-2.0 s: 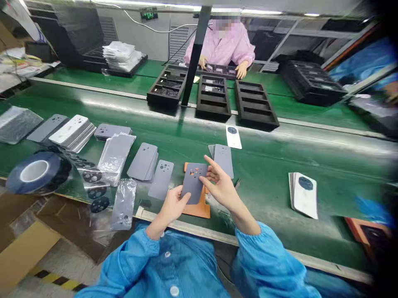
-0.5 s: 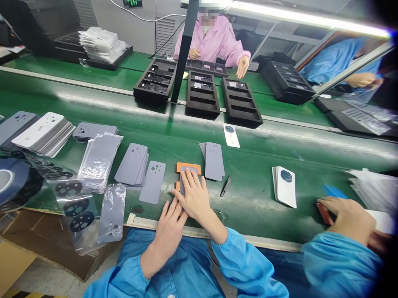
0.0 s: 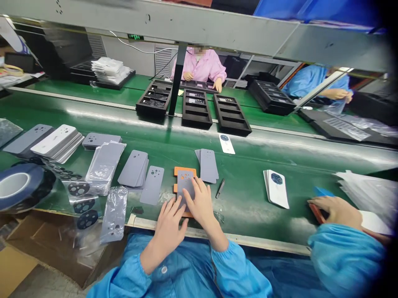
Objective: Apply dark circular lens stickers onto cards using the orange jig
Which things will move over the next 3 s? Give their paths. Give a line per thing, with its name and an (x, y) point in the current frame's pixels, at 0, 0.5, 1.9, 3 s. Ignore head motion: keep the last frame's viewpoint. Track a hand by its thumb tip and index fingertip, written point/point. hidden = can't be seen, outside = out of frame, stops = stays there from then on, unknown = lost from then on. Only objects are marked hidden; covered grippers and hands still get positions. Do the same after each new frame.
phone back card, grey one side and white the other: (185, 187) (190, 191) (176, 136) (202, 136)
left hand: (182, 217)/(187, 203) (176, 198)/(173, 189) (81, 225)/(86, 224) (97, 216)/(100, 209)
right hand: (184, 189)/(189, 178) (192, 197)/(189, 185) (176, 147)/(179, 144) (105, 220)/(94, 217)

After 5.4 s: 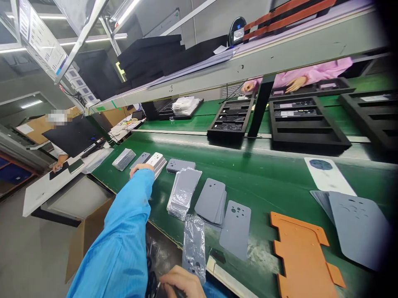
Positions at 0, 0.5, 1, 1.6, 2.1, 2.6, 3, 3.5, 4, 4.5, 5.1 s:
dark circular lens sticker: hidden hidden hidden hidden hidden hidden (210, 250) (205, 251) (197, 250) (210, 251) (206, 241)

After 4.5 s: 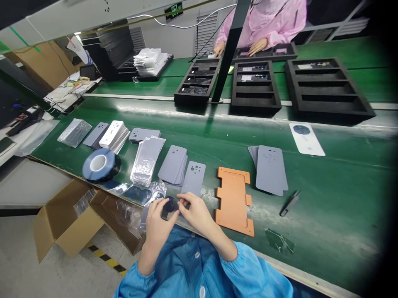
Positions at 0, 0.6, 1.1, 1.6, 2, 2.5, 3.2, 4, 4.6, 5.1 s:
dark circular lens sticker: (170, 205) (166, 199) (221, 212) (233, 181) (235, 182) stops
left hand: (174, 209)/(170, 200) (159, 197)/(160, 197) (217, 203)/(221, 204) (224, 182)/(224, 178) (225, 182)/(224, 178) (228, 180)/(224, 178) (227, 182)/(224, 178) (226, 183)/(224, 179) (223, 182)/(224, 178) (235, 234)/(245, 231)
right hand: (180, 203)/(175, 198) (181, 203)/(178, 194) (221, 204)/(214, 200) (242, 181)/(239, 178) (243, 183)/(240, 180) (244, 184)/(241, 181) (245, 184)/(245, 185) (249, 186)/(246, 187) (251, 186)/(249, 188) (282, 188)/(284, 179)

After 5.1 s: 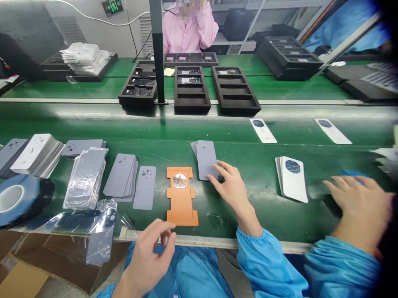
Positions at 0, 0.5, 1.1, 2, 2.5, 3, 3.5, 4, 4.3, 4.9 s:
phone back card, grey one side and white the other: (207, 160) (205, 159) (184, 196) (181, 193) (180, 186) (178, 195) (160, 192) (154, 202) (157, 204) (158, 207)
dark circular lens sticker: (180, 180) (180, 180) hidden hidden hidden hidden (155, 178) (147, 187) (150, 191) (155, 193)
left hand: (170, 235)/(176, 229) (173, 217)/(177, 212) (181, 203)/(182, 197) (171, 225)/(183, 211) (175, 225)/(184, 211) (168, 209)/(166, 194) (149, 202)/(143, 186) (138, 201)/(139, 191) (143, 204)/(146, 196) (151, 211)/(157, 205)
right hand: (210, 175)/(212, 167) (215, 184)/(204, 172) (187, 189)/(191, 163) (180, 192)/(174, 176) (168, 195)/(170, 176) (179, 203)/(178, 186) (166, 204)/(164, 189) (159, 213)/(156, 199) (165, 205)/(163, 191) (158, 206)/(150, 198)

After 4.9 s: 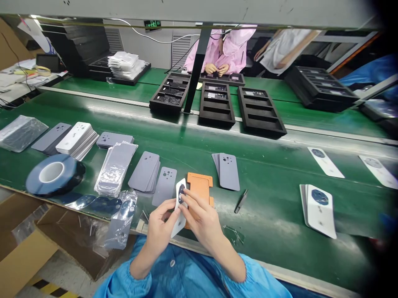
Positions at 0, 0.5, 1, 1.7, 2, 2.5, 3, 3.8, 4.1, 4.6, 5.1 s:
phone back card, grey one side and white the other: (179, 208) (179, 211) (178, 216) (182, 225) (183, 219) (185, 213) (183, 215) (190, 222) stops
dark circular lens sticker: (182, 193) (180, 195) (188, 196) (192, 231) (189, 214) (188, 207) (201, 188) stops
left hand: (180, 209)/(184, 204) (180, 212)/(186, 208) (176, 209)/(175, 198) (188, 220)/(189, 220) (184, 209)/(185, 212) (185, 203)/(185, 205) (185, 205)/(182, 203) (202, 203)/(195, 189) stops
right hand: (185, 206)/(179, 196) (185, 208)/(176, 200) (194, 203)/(191, 204) (196, 220)/(197, 222) (201, 205)/(196, 207) (194, 206)/(191, 201) (205, 183)/(198, 182) (205, 182)/(198, 181) (204, 182)/(199, 180) (208, 179)/(207, 180) (199, 187)/(192, 186)

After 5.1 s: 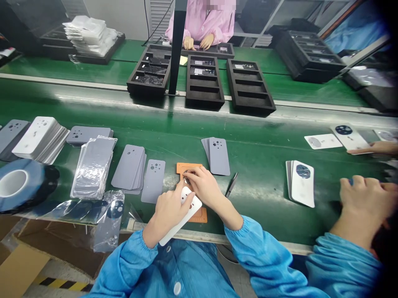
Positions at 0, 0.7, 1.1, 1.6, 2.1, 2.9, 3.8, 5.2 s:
phone back card, grey one side and white the other: (180, 215) (180, 217) (180, 217) (181, 217) (182, 217) (178, 218) (178, 202) (186, 206)
dark circular lens sticker: (187, 179) (190, 176) (190, 177) (190, 177) (190, 177) (192, 177) (191, 175) (197, 173)
left hand: (191, 194)/(183, 180) (189, 196)/(184, 182) (189, 196)/(184, 181) (189, 196)/(184, 181) (190, 195)/(182, 179) (187, 196)/(180, 184) (182, 178)/(177, 182) (186, 173)/(178, 184)
right hand: (188, 177)/(181, 177) (202, 172)/(197, 169) (199, 178)/(194, 175) (200, 177)/(197, 173) (199, 175)/(198, 173) (198, 174)/(198, 173) (198, 175)/(198, 174) (207, 183)/(200, 178)

